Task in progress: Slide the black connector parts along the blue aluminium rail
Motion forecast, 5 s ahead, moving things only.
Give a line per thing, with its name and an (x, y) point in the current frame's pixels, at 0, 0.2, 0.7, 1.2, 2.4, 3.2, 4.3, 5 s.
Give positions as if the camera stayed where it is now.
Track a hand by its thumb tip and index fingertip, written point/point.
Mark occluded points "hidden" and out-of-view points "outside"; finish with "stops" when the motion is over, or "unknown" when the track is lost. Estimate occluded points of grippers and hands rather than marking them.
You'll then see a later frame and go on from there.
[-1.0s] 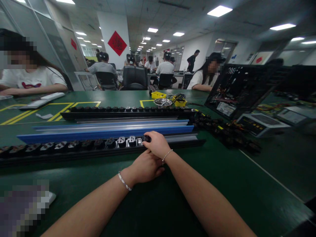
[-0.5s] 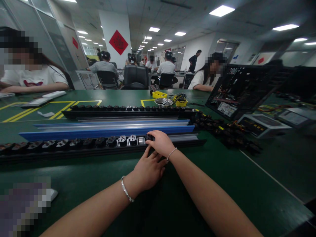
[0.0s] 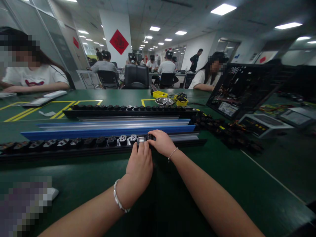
black socket connector module: (151, 138) (151, 137) (154, 138) (155, 138) (160, 138) (161, 137) (162, 137) (164, 137)
right hand: (147, 140)/(147, 134) (148, 140)/(148, 135) (149, 139)/(150, 134) (152, 138)/(154, 137) (156, 139)/(158, 135) (157, 139)/(159, 135) (159, 138)/(160, 135) (161, 137)/(162, 134)

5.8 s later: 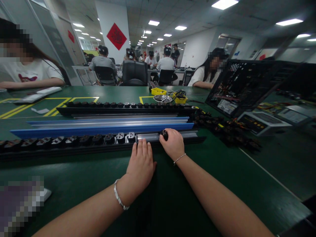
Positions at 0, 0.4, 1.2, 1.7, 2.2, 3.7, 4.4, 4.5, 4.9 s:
left hand: (155, 161)/(151, 144) (156, 162)/(151, 144) (153, 163)/(151, 143) (154, 157)/(152, 143) (153, 153)/(152, 145) (144, 142)/(146, 143) stops

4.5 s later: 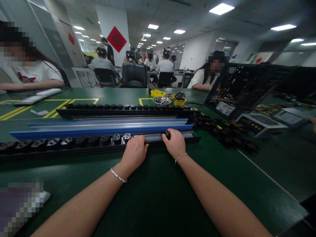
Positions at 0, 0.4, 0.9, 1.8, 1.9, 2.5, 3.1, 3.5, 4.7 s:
black socket connector module: (167, 134) (170, 134) (172, 134) (177, 134) (177, 134) (179, 134) (180, 134) (180, 133) (183, 133)
right hand: (164, 134)/(166, 132) (166, 134)/(167, 133) (169, 134)/(170, 132) (173, 134)/(174, 132) (173, 134)/(174, 132) (175, 134)/(176, 130) (176, 133)/(177, 130) (177, 133)/(178, 130) (179, 133)/(181, 130)

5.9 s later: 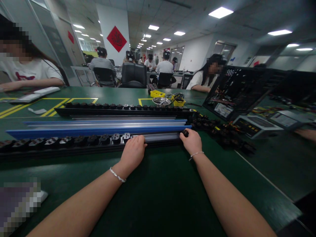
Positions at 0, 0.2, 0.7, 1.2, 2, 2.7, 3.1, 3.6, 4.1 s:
black socket connector module: (186, 133) (186, 133) (188, 133) (189, 133) (192, 132) (194, 132) (195, 132) (196, 132) (198, 132)
right hand: (182, 133)/(183, 132) (182, 133)/(183, 133) (184, 133)/(184, 133) (185, 133)/(186, 133) (188, 133)/(189, 132) (190, 133)/(191, 131) (191, 133)/(192, 130) (192, 132)/(194, 130) (194, 133)/(196, 130)

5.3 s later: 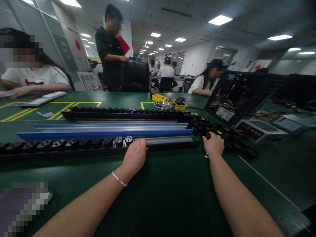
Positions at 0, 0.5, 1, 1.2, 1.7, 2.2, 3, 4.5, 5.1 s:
black socket connector module: (129, 140) (129, 140) (129, 141) (130, 141) (132, 141) (135, 141) (140, 140) (146, 139) (148, 140)
left hand: (145, 148)/(146, 149) (155, 158)/(159, 157) (144, 144)/(148, 141) (124, 133)/(124, 129) (125, 150)/(128, 138) (125, 149)/(128, 139) (125, 149)/(128, 138) (143, 149)/(143, 138) (143, 149)/(143, 137)
right hand: (204, 137)/(209, 133) (157, 137)/(155, 134) (131, 141)/(129, 139) (127, 143)/(129, 138) (131, 142)/(132, 137) (134, 142)/(135, 135) (139, 141)/(139, 136) (145, 141)/(144, 135) (148, 140)/(147, 135)

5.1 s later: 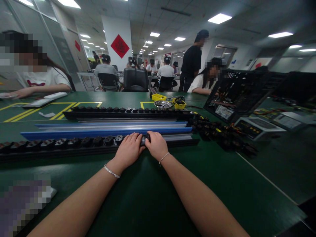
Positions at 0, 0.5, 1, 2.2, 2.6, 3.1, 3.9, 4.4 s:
black socket connector module: (148, 138) (151, 137) (153, 137) (158, 137) (160, 137) (161, 136) (163, 136) (164, 136)
right hand: (147, 138)/(146, 133) (149, 139)/(150, 136) (150, 138)/(151, 137) (156, 137)/(157, 135) (157, 137)/(159, 135) (159, 137)/(160, 135) (161, 137)/(162, 134) (162, 137)/(163, 134)

